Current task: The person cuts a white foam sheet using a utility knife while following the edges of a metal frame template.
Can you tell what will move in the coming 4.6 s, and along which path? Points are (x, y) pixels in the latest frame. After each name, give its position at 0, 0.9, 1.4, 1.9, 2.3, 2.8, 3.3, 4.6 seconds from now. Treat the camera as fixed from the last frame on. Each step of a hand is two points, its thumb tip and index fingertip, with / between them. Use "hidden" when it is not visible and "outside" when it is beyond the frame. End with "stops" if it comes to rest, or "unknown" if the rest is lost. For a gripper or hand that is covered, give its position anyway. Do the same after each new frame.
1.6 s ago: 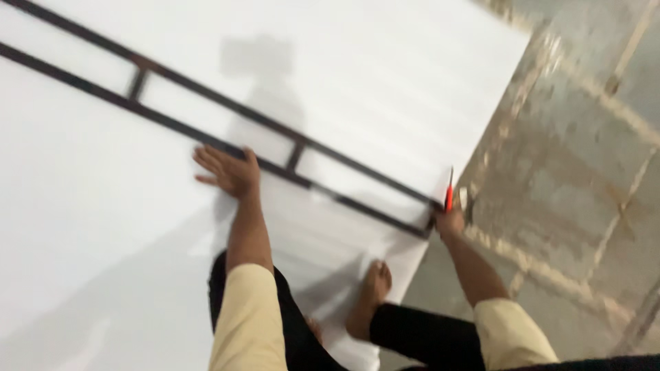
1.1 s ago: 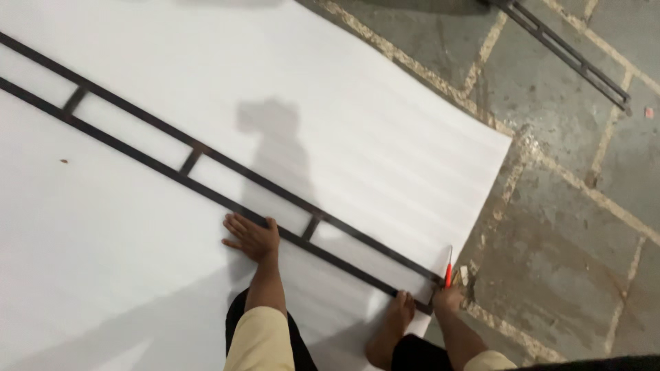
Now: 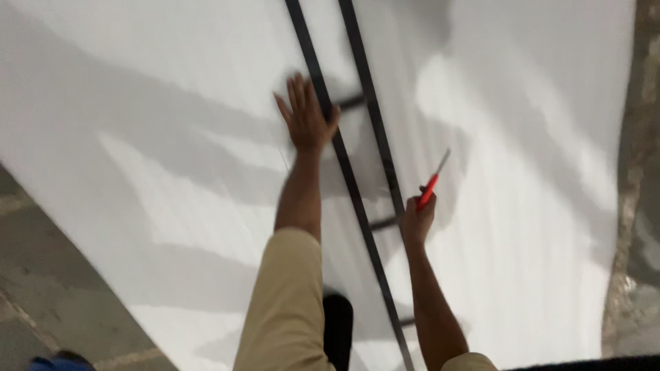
black ladder-shaped metal frame template: (384, 224) (383, 215) (382, 213) (386, 224) (360, 213) (373, 210) (380, 229) (420, 262)
red utility knife: (428, 191) outside (371, 72) (393, 161) (429, 321) outside outside outside
left hand: (337, 106)/(305, 78) (334, 113)/(312, 95) (333, 111)/(311, 92) (331, 106)/(308, 83) (305, 108)/(290, 88) (365, 246)/(349, 229) (385, 281)/(365, 262) unknown
right hand: (415, 200)/(424, 187) (359, 8)/outside outside (400, 194)/(398, 161) (433, 352)/(435, 322) outside outside outside

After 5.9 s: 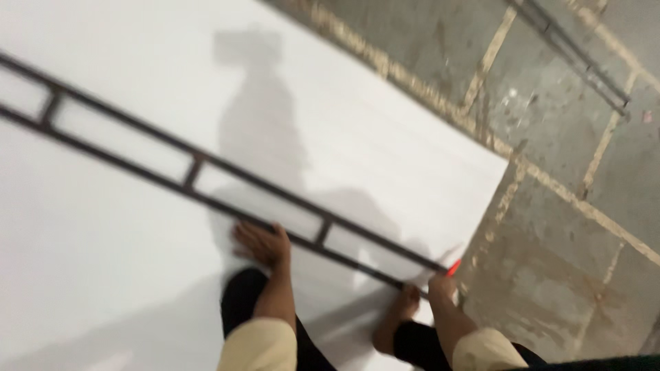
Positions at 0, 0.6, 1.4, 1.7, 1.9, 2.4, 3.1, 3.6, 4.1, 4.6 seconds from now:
black ladder-shaped metal frame template: (194, 172) (211, 178) (167, 167) (171, 170) (174, 169) (174, 168) (213, 195) (191, 177) (200, 187) (247, 202)
red utility knife: (454, 269) (253, 129) outside outside outside outside (324, 218) (459, 280) (497, 279) (467, 282)
left hand: (275, 221)/(239, 221) (66, 130)/(20, 128) (101, 144)/(43, 138) (106, 148)/(53, 145) (109, 149)/(56, 147) (99, 145)/(45, 142) (72, 143)/(21, 142) (221, 210)/(186, 208) (279, 229)/(240, 227) (265, 224)/(233, 222)
right hand: (435, 260)/(445, 264) (251, 140)/(259, 133) (0, 46)/outside outside outside (13, 61)/outside (350, 237)/(329, 215) (477, 293)/(461, 279) (481, 296)/(482, 279) (450, 286)/(457, 285)

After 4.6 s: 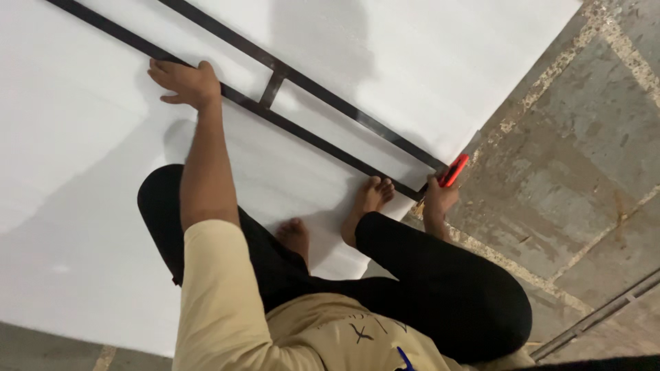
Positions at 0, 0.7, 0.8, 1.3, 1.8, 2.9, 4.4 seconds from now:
black ladder-shaped metal frame template: (155, 23) (296, 38) (298, 37) (301, 43) outside outside outside
red utility knife: (454, 171) (479, 123) (481, 121) (483, 125) (483, 119) outside hidden
left hand: (199, 67)/(151, 57) (223, 5)/outside (223, 5)/outside (216, 18)/(169, 1) (228, 13)/(175, 2) outside outside
right hand: (432, 174)/(441, 174) (456, 134)/(468, 132) (456, 134)/(471, 134) (456, 138)/(471, 141) (464, 125)/(477, 132) outside outside

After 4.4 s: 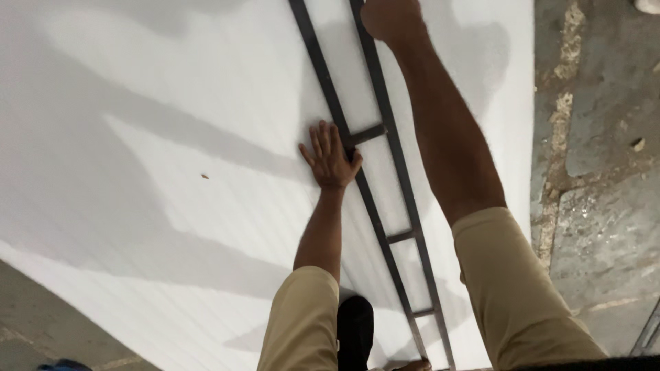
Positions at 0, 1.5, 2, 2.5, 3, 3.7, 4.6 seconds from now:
black ladder-shaped metal frame template: (400, 237) (402, 232) (406, 238) (402, 246) (450, 265) (447, 258) (442, 233)
red utility knife: hidden outside (453, 359) (455, 369) (484, 358) (486, 352) (490, 361)
left hand: (356, 149)/(331, 126) (395, 267)/(378, 252) (405, 278)/(386, 261) (397, 260)/(380, 248) (436, 256)/(428, 246) (432, 261)/(422, 255) (438, 266)/(424, 257)
right hand: (378, 15)/outside outside (444, 354)/(444, 355) (445, 363)/(445, 364) (470, 350)/(471, 354) (469, 350)/(473, 352) (478, 355)/(482, 355)

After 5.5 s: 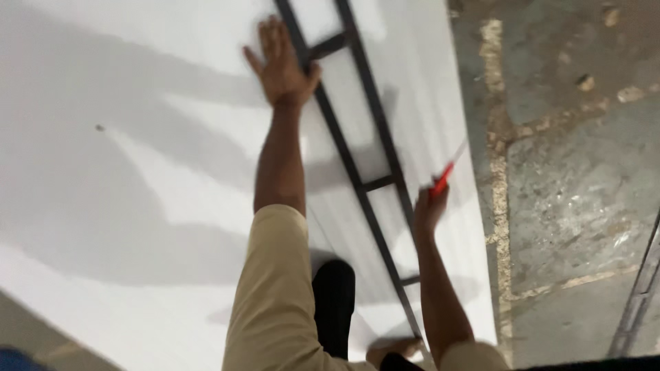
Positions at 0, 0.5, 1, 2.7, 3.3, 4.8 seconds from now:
black ladder-shaped metal frame template: (378, 183) (376, 177) (371, 178) hidden (379, 175) (442, 248)
red utility knife: (442, 179) outside outside (437, 298) outside (488, 337)
left hand: (315, 61)/(278, 20) (330, 79)/(293, 39) (337, 86)/(301, 47) unknown
right hand: (425, 190)/(433, 179) outside outside (441, 326)/(442, 301) outside/(472, 370) (473, 333)/(479, 338)

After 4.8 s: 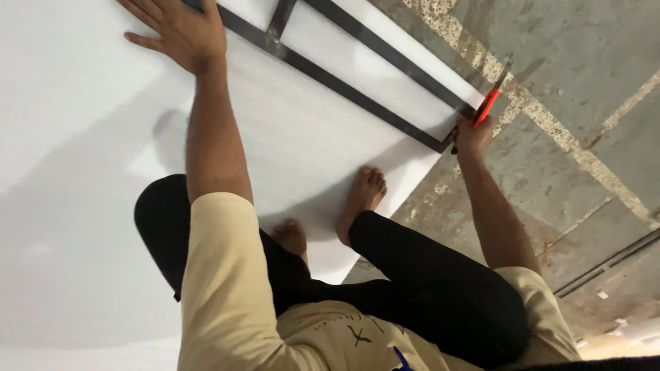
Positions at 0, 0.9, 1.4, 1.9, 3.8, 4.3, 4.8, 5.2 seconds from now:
black ladder-shaped metal frame template: (280, 19) outside outside outside outside outside outside outside
red utility knife: (486, 106) (490, 103) (485, 103) outside outside outside (464, 99) (525, 134)
right hand: (463, 117)/(475, 117) (463, 115)/(474, 122) (454, 62)/(474, 68) outside outside outside (488, 132)/(468, 98) (459, 94)/(461, 63)

